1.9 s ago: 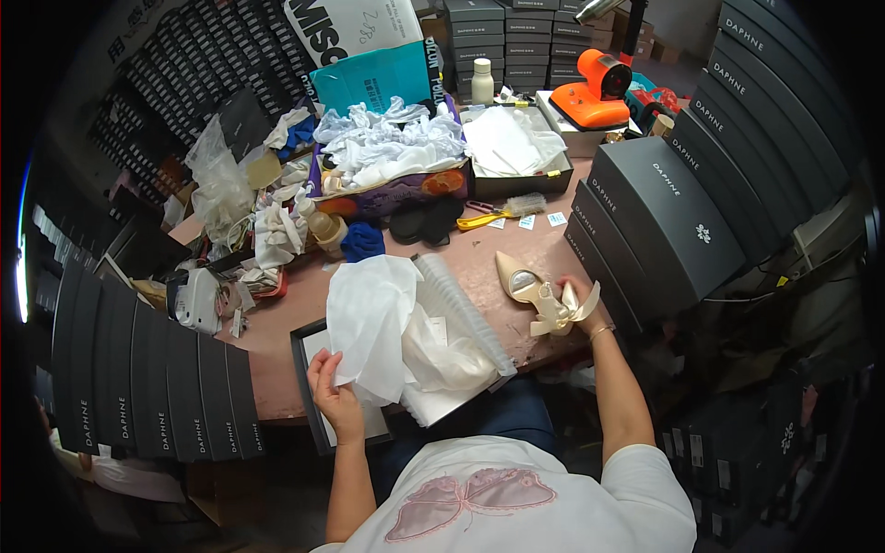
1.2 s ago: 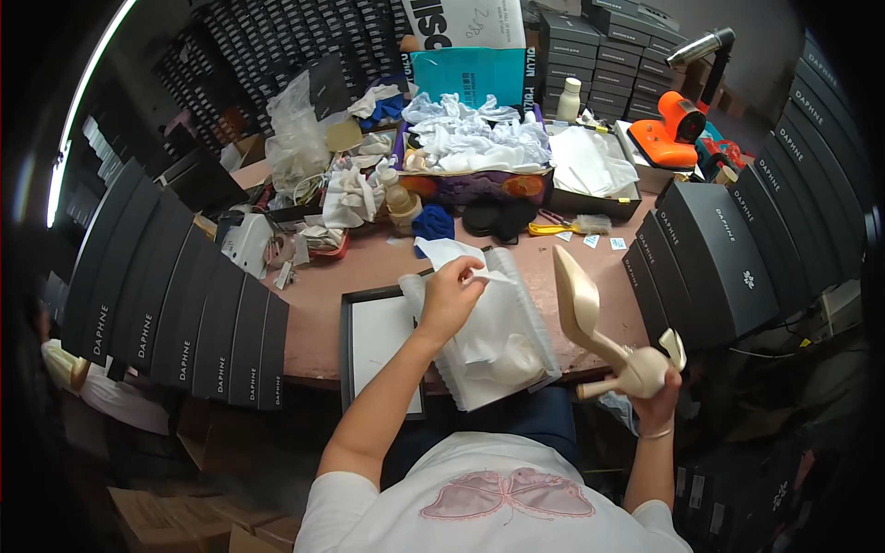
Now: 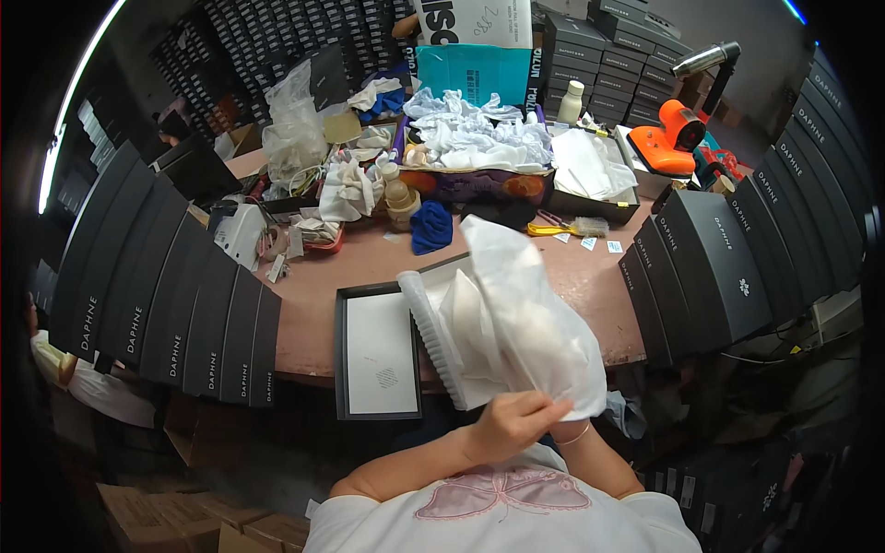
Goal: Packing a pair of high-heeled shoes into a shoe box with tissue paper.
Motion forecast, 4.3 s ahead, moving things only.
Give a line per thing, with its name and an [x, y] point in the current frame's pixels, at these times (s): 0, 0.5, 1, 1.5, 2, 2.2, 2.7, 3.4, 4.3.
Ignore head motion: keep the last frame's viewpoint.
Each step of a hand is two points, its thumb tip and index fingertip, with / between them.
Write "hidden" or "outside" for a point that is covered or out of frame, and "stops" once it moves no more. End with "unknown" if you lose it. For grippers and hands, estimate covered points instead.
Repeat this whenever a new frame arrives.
cream high-heeled shoe with bow: [550, 339] [590, 298] [563, 310] [561, 310] [556, 275] [468, 365] [476, 321] [452, 315] hidden
white tissue shoe bag: [536, 318] [586, 288] [564, 297] [562, 299] [554, 266] [444, 354] [476, 319] [454, 322] hidden
dark grey shoe box lid: [378, 353] [378, 353] [378, 353] [378, 353] [378, 353] [378, 353] [378, 353] [378, 353] [350, 303]
white ribbed foam sheet: [431, 332] [431, 332] [440, 317] [475, 326] [499, 307] [499, 307] [499, 307] [491, 330] [422, 323]
left hand: [547, 413]/[566, 395] [441, 398]/[456, 411] [481, 388]/[471, 382] [502, 360]/[488, 313] [478, 309]/[495, 304] [469, 363]/[480, 346] [452, 303]/[417, 280] [485, 346]/[452, 311] [368, 366]/[365, 355]
right hand: [530, 364]/[542, 337] [563, 349]/[564, 331] [479, 364]/[483, 356] [574, 307]/[569, 295] [535, 308]/[505, 282] [469, 433]/[439, 433] [501, 361]/[509, 321] [505, 344]/[504, 342] [452, 352]/[455, 313]

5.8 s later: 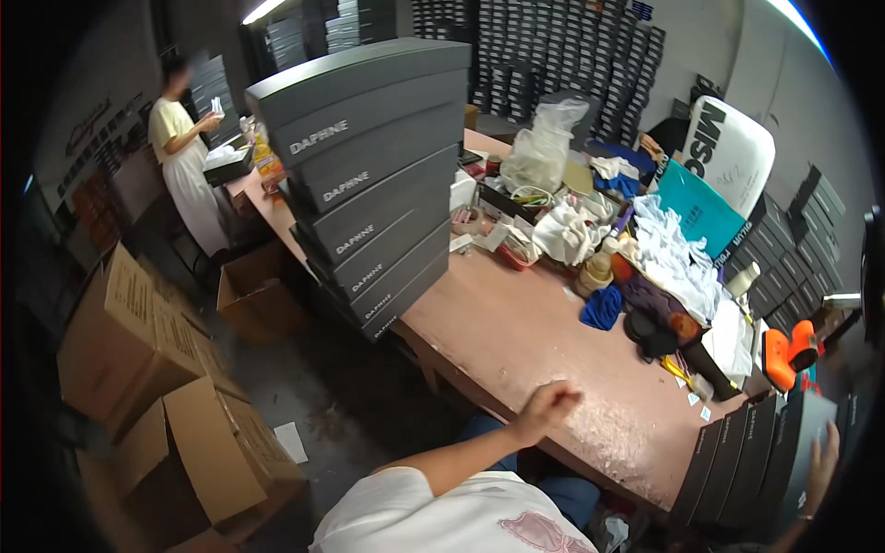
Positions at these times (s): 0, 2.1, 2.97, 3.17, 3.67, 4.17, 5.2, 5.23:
dark grey shoe box lid: hidden [548, 364] [530, 357] stops
white ribbed foam sheet: hidden [618, 402] [563, 375] [563, 375] [561, 369] [561, 369] [634, 422] [649, 428]
small white tags and packets: hidden hidden [612, 369] [598, 384] [607, 402] [571, 402] [597, 406] [599, 410]
left hand: [582, 396]/[568, 409] [501, 362]/[505, 339] [562, 411]/[566, 385] [579, 412]/[578, 390] [573, 409]/[569, 391] [560, 395]/[569, 394] [571, 420]/[565, 400] [573, 422]/[563, 399]
right hand: [819, 446]/[831, 423] [539, 435]/[558, 396] [591, 412]/[617, 373] [590, 407]/[606, 381] [601, 407]/[607, 396] [570, 437]/[584, 423] [649, 441]/[651, 435] [654, 447]/[656, 440]

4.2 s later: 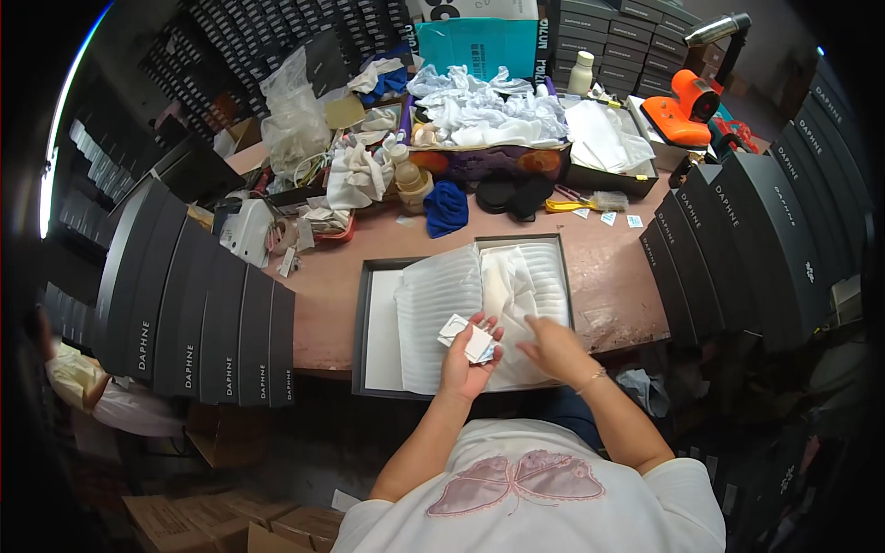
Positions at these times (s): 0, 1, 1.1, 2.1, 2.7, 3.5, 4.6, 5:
dark grey shoe box: [526, 311] [526, 311] [526, 311] [531, 312] [506, 300] stops
white ribbed foam sheet: [440, 311] [571, 298] [592, 293] [542, 288] stops
small white tags and packets: [469, 339] [500, 323] [506, 324] [513, 349] [513, 349] hidden hidden hidden
cream high-heeled shoe with bow: hidden [545, 284] [545, 284] [545, 284] [502, 285] [470, 292] [542, 333] [506, 368]
white tissue shoe bag: hidden [548, 290] [548, 290] [548, 290] [507, 295] [472, 302] [499, 281] [499, 281]
translucent plastic toe insert: hidden hidden hidden hidden hidden hidden [573, 320] [488, 328]
left hand: [467, 325]/[479, 314] [505, 332]/[490, 313] [510, 331]/[487, 313] [469, 324]/[466, 302] [472, 326]/[471, 312] [411, 307]/[441, 288] [463, 291]/[500, 299] [491, 367]/[502, 348]
right hand: [513, 353]/[517, 329] [602, 301]/[600, 293] [612, 302]/[609, 293] [594, 292]/[565, 283] [514, 282]/[507, 249] [507, 359]/[504, 319] [595, 333]/[587, 321] [515, 340]/[505, 320]

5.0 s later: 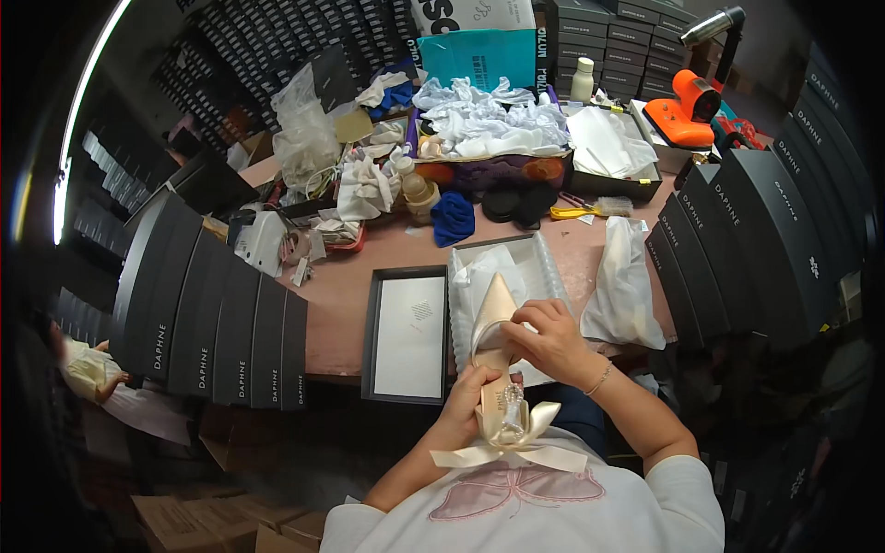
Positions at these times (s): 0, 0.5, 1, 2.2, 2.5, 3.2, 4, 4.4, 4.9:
cream high-heeled shoe with bow: [501, 371] [490, 377] [491, 374] [468, 370] [468, 381] [471, 383] [474, 389] [471, 398] [488, 406]
translucent plastic toe insert: [491, 333] [478, 359] [478, 366] [515, 315] stops
left hand: [496, 372]/[507, 354] [495, 384]/[480, 359] [493, 393]/[469, 361] [439, 370]/[462, 358] [432, 371]/[456, 362] [420, 341]/[440, 329] [425, 348]/[457, 343] [418, 356]/[447, 350] [432, 356]/[453, 346]
right hand: [518, 345]/[508, 326] [492, 370]/[486, 354] [491, 376]/[483, 355] [491, 360]/[489, 346] [490, 382]/[490, 370] [445, 387]/[448, 366] [449, 429]/[448, 396] [440, 419]/[446, 402] [442, 392]/[453, 365]

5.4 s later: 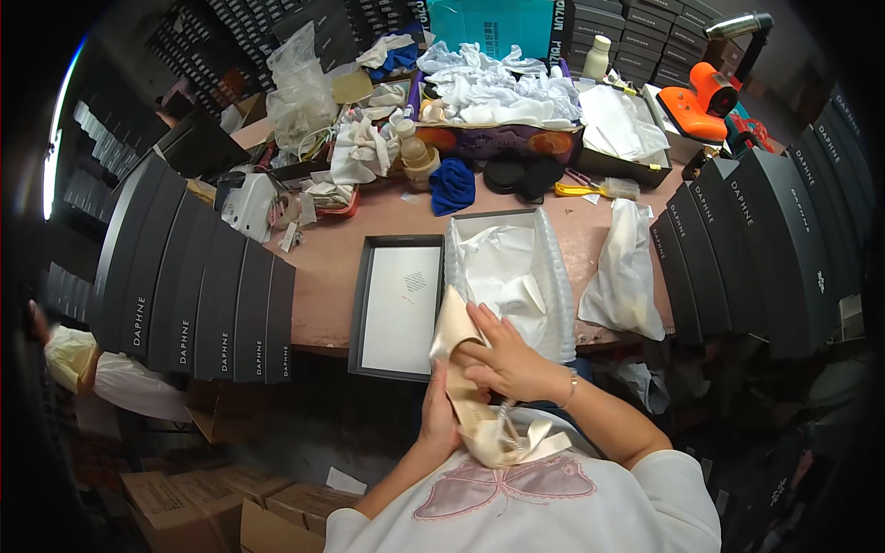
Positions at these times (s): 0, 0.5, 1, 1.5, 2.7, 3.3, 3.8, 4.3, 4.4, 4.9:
cream high-heeled shoe with bow: [624, 274] [624, 274] [624, 274] [624, 274] [624, 274] [624, 274] [624, 274] [527, 258] [502, 259] [465, 304]
white tissue shoe bag: [622, 274] [622, 274] [622, 274] [622, 274] [622, 274] [622, 274] [622, 274] [523, 262] [499, 271] [447, 326]
cream high-heeled shoe with bow: [473, 376] [473, 359] [469, 365] [477, 356] [488, 364] [497, 373] [441, 340] [372, 301] stops
translucent plastic toe insert: [523, 294] [523, 294] [524, 291] [470, 334] [476, 336] [501, 348] hidden hidden hidden hidden
left hand: [431, 364]/[465, 358] [426, 336]/[473, 333] [459, 353]/[480, 354] [453, 338]/[470, 326] [472, 348]/[476, 337] [484, 352]/[472, 321] [428, 315]/[417, 274] [521, 336]/[499, 287] [480, 309]/[477, 288] [393, 322]/[426, 315]
right hand: [467, 368]/[474, 345] [525, 350]/[511, 329] [516, 312]/[510, 285] [488, 352]/[468, 326] [484, 350]/[485, 324] [495, 356]/[505, 294] [537, 314]/[560, 253] [538, 296]/[544, 283] [514, 307]/[521, 279] [499, 338]/[504, 295]

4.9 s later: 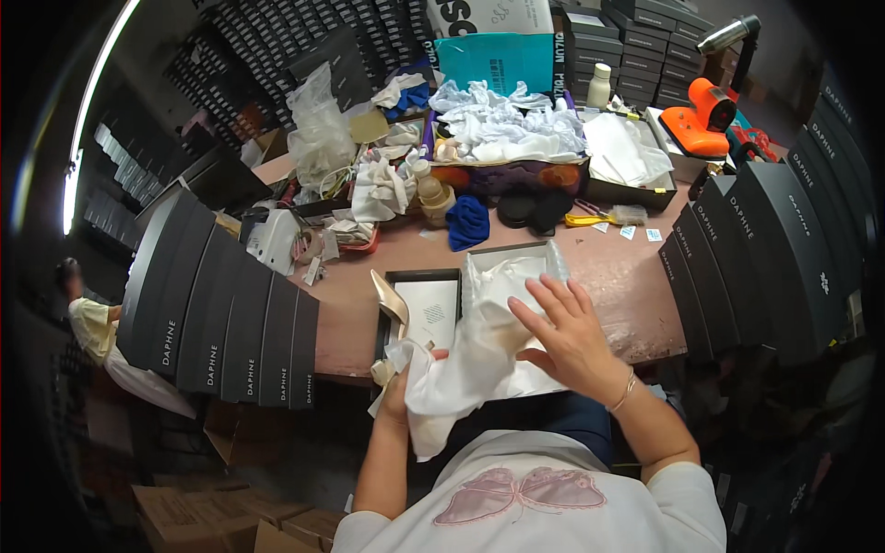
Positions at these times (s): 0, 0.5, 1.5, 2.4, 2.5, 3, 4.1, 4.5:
cream high-heeled shoe with bow: [484, 332] [585, 233] [493, 390] [494, 386] [496, 392] [494, 384] [528, 392] [515, 382]
white tissue shoe bag: [467, 353] [521, 304] stops
left hand: [417, 349]/[448, 343] [527, 367]/[533, 338] [454, 361]/[499, 346] [448, 372]/[488, 356] [451, 376]/[488, 360] [446, 373]/[481, 358] [513, 406]/[482, 359] [525, 404]/[469, 353]
right hand: [515, 362]/[519, 322] [620, 292]/[624, 281] [493, 366]/[488, 348] [492, 392]/[485, 359] [491, 394]/[481, 355] [483, 401]/[485, 367] [525, 396]/[518, 379] [521, 401]/[519, 385]

